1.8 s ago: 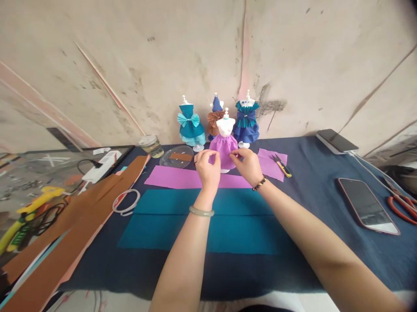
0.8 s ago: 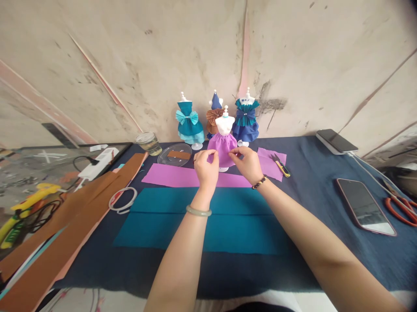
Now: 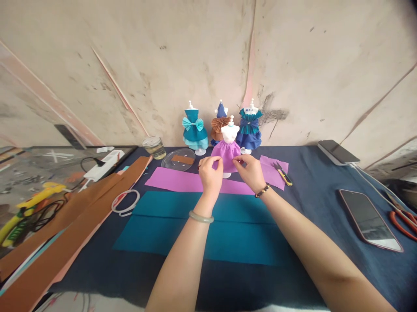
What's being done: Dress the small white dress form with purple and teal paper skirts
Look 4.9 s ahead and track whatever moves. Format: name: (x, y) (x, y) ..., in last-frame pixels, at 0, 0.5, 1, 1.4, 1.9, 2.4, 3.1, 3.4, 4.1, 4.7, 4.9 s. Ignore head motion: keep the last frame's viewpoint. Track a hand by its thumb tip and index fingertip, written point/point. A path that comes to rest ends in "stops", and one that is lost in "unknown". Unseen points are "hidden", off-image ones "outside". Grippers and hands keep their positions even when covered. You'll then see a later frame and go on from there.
right hand: (235, 162)/(232, 163) (235, 161)/(232, 163) (234, 161)/(231, 162) (233, 161)/(230, 163) (231, 163)/(226, 163) (229, 164)/(225, 163) (231, 162)/(232, 149) (231, 161)/(230, 152) (232, 159)/(230, 156) (231, 158)/(232, 157) (229, 160)/(231, 159)

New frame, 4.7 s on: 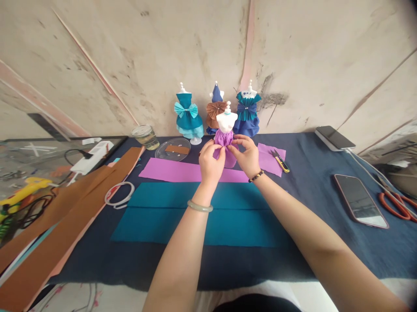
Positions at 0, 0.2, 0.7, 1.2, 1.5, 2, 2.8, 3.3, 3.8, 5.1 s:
large teal paper sheet: (210, 214) (210, 214) (210, 214) (210, 214) (210, 214) (210, 214) (210, 214) (211, 214) (209, 213) (203, 222)
left hand: (222, 148)/(223, 149) (222, 147)/(221, 150) (221, 147)/(218, 148) (221, 147)/(219, 145) (217, 147)/(217, 144) (211, 148)/(210, 142) (200, 145)/(192, 136) (144, 195)/(143, 190) (140, 198)/(137, 203) (142, 203)/(137, 195)
right hand: (229, 146)/(230, 145) (227, 147)/(229, 147) (226, 145)/(230, 138) (230, 140)/(228, 128) (232, 140)/(233, 126) (248, 144)/(254, 128) (253, 192)/(248, 185) (257, 181)/(251, 180) (255, 209)/(250, 205) (270, 206)/(266, 206)

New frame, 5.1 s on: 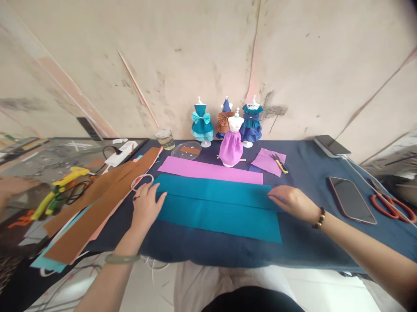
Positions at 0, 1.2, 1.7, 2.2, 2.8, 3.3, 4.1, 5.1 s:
yellow-handled thread snips: (280, 163) (283, 162) (283, 160) (295, 162) (272, 205) (265, 213) (268, 185) (274, 178)
left hand: (163, 190)/(159, 184) (198, 212)/(198, 198) (198, 212)/(198, 198) (198, 212)/(198, 198) (198, 213)/(198, 198) (198, 213)/(198, 198) (197, 211)/(197, 193) (185, 178)/(187, 178)
right hand: (270, 199)/(267, 200) (281, 164)/(286, 165) (285, 164)/(286, 164) (295, 159)/(291, 162) (271, 203)/(267, 201) (272, 205)/(265, 206) (268, 186)/(262, 187) (268, 180)/(265, 179)

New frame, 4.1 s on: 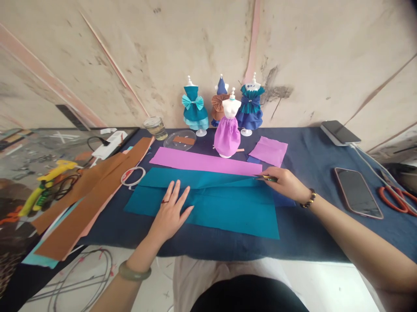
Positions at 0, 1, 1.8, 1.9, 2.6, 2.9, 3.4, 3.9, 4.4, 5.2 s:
large teal paper sheet: (207, 200) (210, 200) (209, 190) (208, 191) (209, 190) (208, 190) (209, 193) (211, 199) (211, 199) (208, 197)
yellow-handled thread snips: (266, 178) (272, 170) (276, 165) (276, 165) (276, 166) (276, 168) (275, 169) (277, 170) (275, 165) (273, 164)
left hand: (190, 206)/(189, 187) (175, 172)/(178, 171) (182, 156)/(185, 155) (182, 156)/(184, 155) (184, 157)/(186, 153) (184, 158)/(187, 153) (187, 168)/(190, 158) (180, 174)/(185, 167) (179, 173)/(182, 165) (226, 229)/(229, 225)
right hand: (265, 179)/(259, 179) (266, 173)/(263, 171) (267, 168)/(266, 165) (267, 167)/(267, 166) (268, 167)/(267, 165) (268, 168)/(267, 165) (267, 169)/(266, 168) (269, 168)/(267, 170) (266, 167)/(267, 172) (263, 170)/(264, 170)

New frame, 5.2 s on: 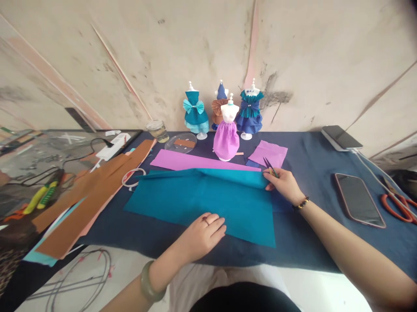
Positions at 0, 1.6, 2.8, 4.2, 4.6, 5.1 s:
large teal paper sheet: (205, 200) (200, 186) (200, 191) (200, 184) stops
yellow-handled thread snips: (271, 168) (261, 180) (254, 208) (280, 218) (277, 222) (269, 218)
left hand: (222, 233)/(225, 229) (140, 165)/(131, 161) (211, 216)/(219, 214) (210, 224)/(220, 220) stops
right hand: (261, 174)/(262, 175) (254, 184)/(254, 185) (256, 209)/(251, 204) (282, 225)/(283, 215) (282, 232)/(279, 219) (272, 229)/(270, 216)

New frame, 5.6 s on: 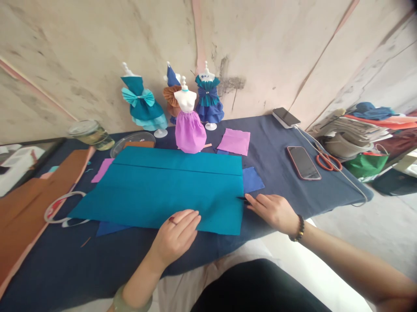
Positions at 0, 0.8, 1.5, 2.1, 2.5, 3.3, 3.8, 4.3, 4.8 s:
yellow-handled thread snips: (244, 199) (238, 197) (235, 197) (233, 198) (231, 196) (225, 196) (219, 196) (216, 196) (210, 195)
right hand: (250, 208)/(245, 197) (246, 205)/(240, 196) (245, 204)/(237, 195) (246, 202)/(236, 195) (243, 201)/(233, 193) (238, 200)/(227, 193) (233, 200)/(222, 193) (230, 199)/(220, 192) (224, 198)/(215, 192)

